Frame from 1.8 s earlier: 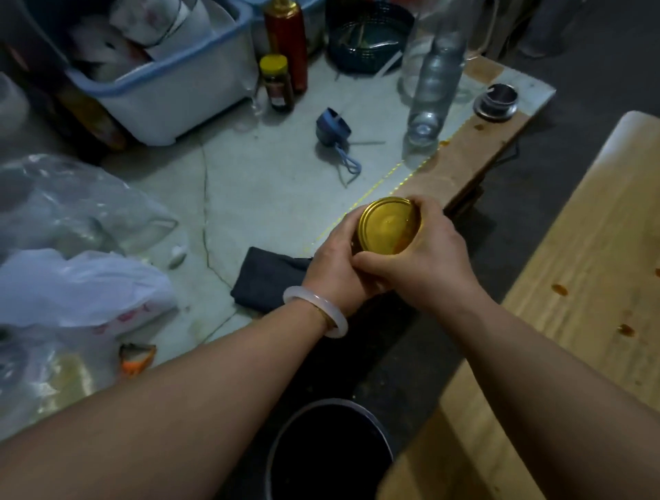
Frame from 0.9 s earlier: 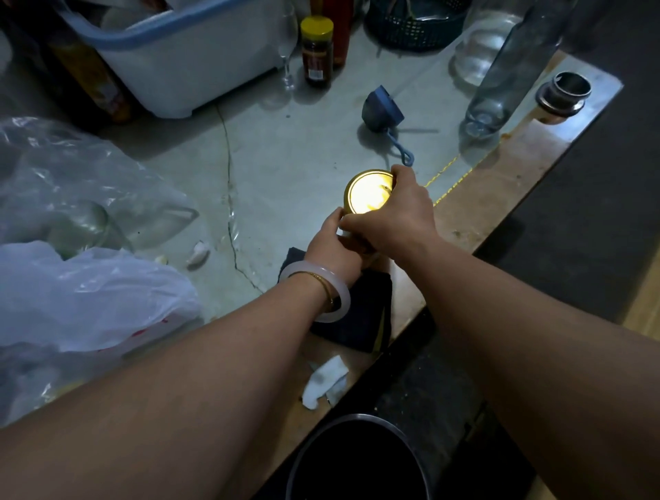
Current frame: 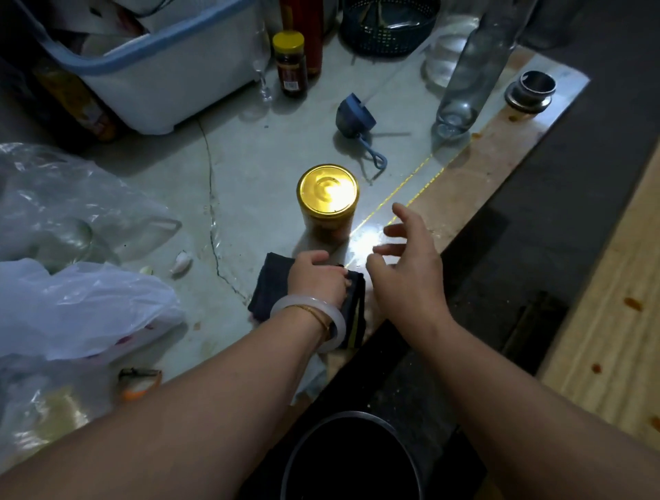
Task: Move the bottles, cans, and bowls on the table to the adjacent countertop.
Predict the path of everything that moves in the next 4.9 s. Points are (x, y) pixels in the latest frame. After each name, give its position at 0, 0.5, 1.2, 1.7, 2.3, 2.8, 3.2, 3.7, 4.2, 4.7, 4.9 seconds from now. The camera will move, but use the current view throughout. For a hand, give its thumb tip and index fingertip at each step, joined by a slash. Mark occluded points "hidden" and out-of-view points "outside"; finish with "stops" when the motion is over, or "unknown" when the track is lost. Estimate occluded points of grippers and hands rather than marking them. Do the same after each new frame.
small white bowl of food: hidden outside outside outside outside (614, 268) (448, 241) (396, 227) (391, 218) (384, 208) (384, 208)
left hand: (338, 278)/(327, 256) (504, 328)/(533, 305) outside outside outside (570, 230)/(576, 259) (412, 255)/(431, 261) (369, 283)/(382, 252) (369, 283)/(383, 249) (373, 276)/(365, 229) (385, 276)/(379, 241)
right hand: (376, 254)/(391, 203) (602, 345)/(612, 280) outside outside outside outside/(657, 303) (481, 269)/(460, 275) (410, 253)/(407, 255) (403, 243)/(394, 240) (397, 257)/(410, 240) (423, 266)/(423, 243)

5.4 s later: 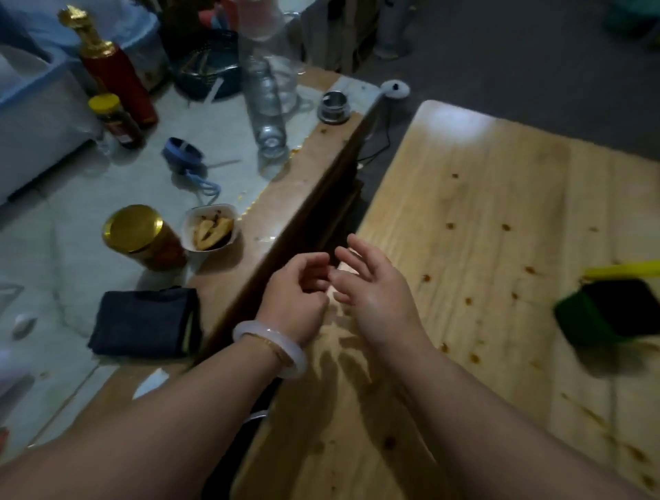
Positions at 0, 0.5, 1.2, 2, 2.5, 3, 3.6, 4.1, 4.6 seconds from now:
green tub with yellow lid: (608, 307) (608, 307) (577, 308) (583, 313) (586, 314) (597, 315) (609, 322) (621, 321) (558, 308)
left hand: (320, 300)/(330, 259) (585, 342)/(604, 281) (642, 351)/outside (643, 349)/(647, 288) outside/(646, 274) outside/(645, 297) outside/(650, 299) (649, 337)/(654, 293) (573, 346)/(566, 267)
right hand: (333, 277)/(346, 234) outside/(633, 202) outside outside (657, 344)/(650, 286) outside/(659, 298) outside (650, 350)/(650, 284) (585, 347)/(590, 266)

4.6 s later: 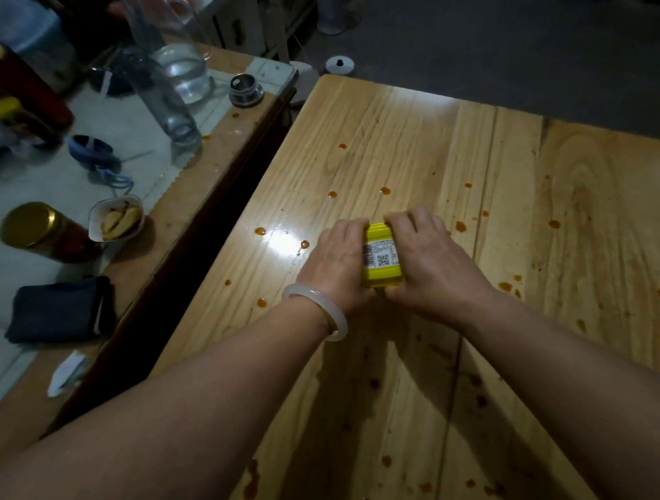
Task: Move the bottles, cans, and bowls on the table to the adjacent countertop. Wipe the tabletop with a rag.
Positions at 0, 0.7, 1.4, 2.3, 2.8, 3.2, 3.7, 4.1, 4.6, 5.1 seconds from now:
green tub with yellow lid: (381, 255) (148, 270) (117, 260) (102, 243) (93, 241) stops
dark gray folded rag: (62, 310) (62, 310) (62, 310) (62, 310) (62, 310) (62, 310) (68, 312) (65, 304) (163, 310) (208, 338)
left hand: (377, 285)/(369, 217) (140, 298)/(116, 246) (92, 289)/(82, 255) (79, 283)/(69, 242) (56, 300)/(56, 247) (46, 328)/(54, 287) (47, 348)/(44, 297) (64, 351)/(33, 287) (40, 316)/(111, 291) (160, 384)/(168, 315)
right hand: (380, 284)/(382, 213) (143, 263)/(153, 271) (115, 255)/(138, 258) (115, 248)/(131, 244) (120, 260)/(115, 245) (72, 321)/(104, 296) (6, 319)/(6, 322) (18, 306)/outside (137, 276)/(145, 262) (168, 380)/(170, 322)

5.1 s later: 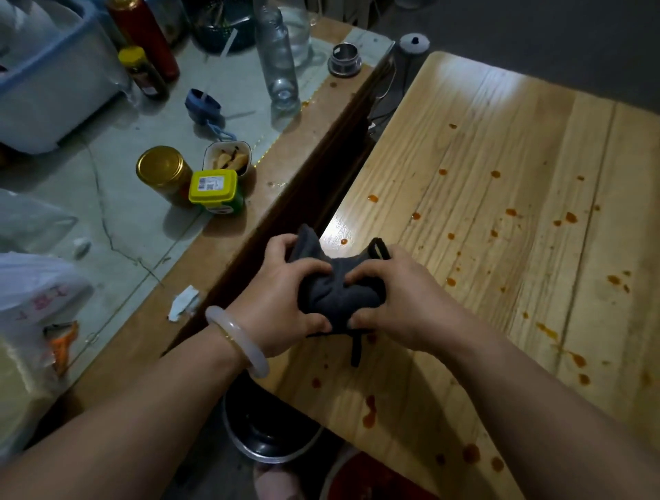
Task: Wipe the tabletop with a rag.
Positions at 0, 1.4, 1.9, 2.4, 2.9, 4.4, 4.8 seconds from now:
dark gray folded rag: (338, 289) (312, 331) (320, 315) (322, 318) (358, 286) (380, 299) (421, 253)
left hand: (333, 316)/(337, 259) (265, 318)/(277, 305) (296, 299)/(290, 298) (295, 301)/(289, 298) (293, 298)/(290, 295) (291, 292)/(288, 269) (344, 246)/(331, 220)
right hand: (342, 314)/(338, 266) (305, 329)/(336, 294) (306, 334)/(318, 293) (311, 344)/(309, 303) (353, 310)/(345, 277) (364, 334)/(351, 298) (396, 276)/(391, 245)

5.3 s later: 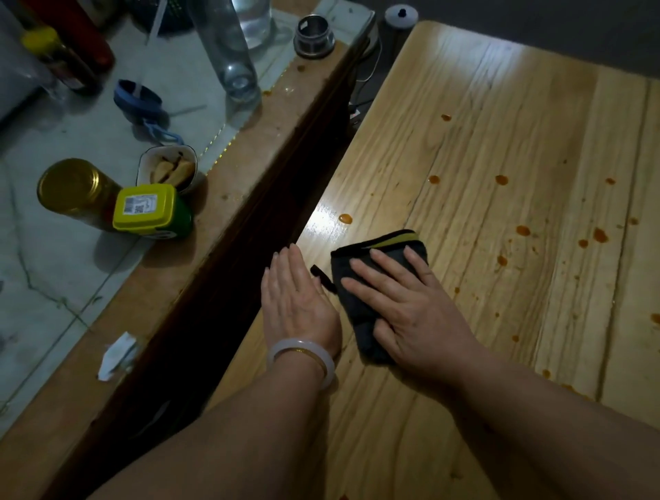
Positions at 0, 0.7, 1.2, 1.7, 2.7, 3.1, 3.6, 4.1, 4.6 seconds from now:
dark gray folded rag: (378, 291) (394, 210) (393, 306) (425, 241) (392, 233) (448, 186) (425, 289) (448, 254) (465, 199)
left hand: (311, 277)/(287, 244) (309, 276)/(282, 242) (310, 277)/(286, 247) (309, 277)/(285, 245) (310, 277)/(286, 245) (308, 279)/(285, 246) (307, 276)/(285, 245) (335, 256)/(318, 222) (395, 209)/(377, 175)
right hand: (372, 314)/(348, 277) (371, 222)/(367, 188) (371, 334)/(362, 285) (405, 260)/(396, 220) (371, 251)/(357, 213) (424, 195)/(430, 157) (398, 311)/(395, 264) (427, 266)/(417, 225) (447, 206)/(435, 171)

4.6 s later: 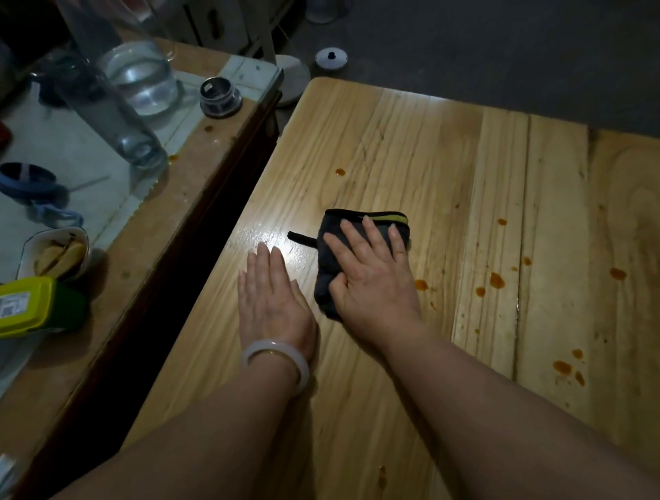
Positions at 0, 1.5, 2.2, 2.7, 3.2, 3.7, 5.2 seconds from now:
dark gray folded rag: (361, 259) (370, 287) (433, 204) (422, 248) (398, 295) (456, 199) (502, 220)
right hand: (339, 270)/(330, 231) (338, 308)/(345, 268) (411, 209)/(411, 175) (397, 260)/(398, 222) (373, 314)/(370, 271) (433, 205)/(436, 170) (478, 228)/(479, 191)

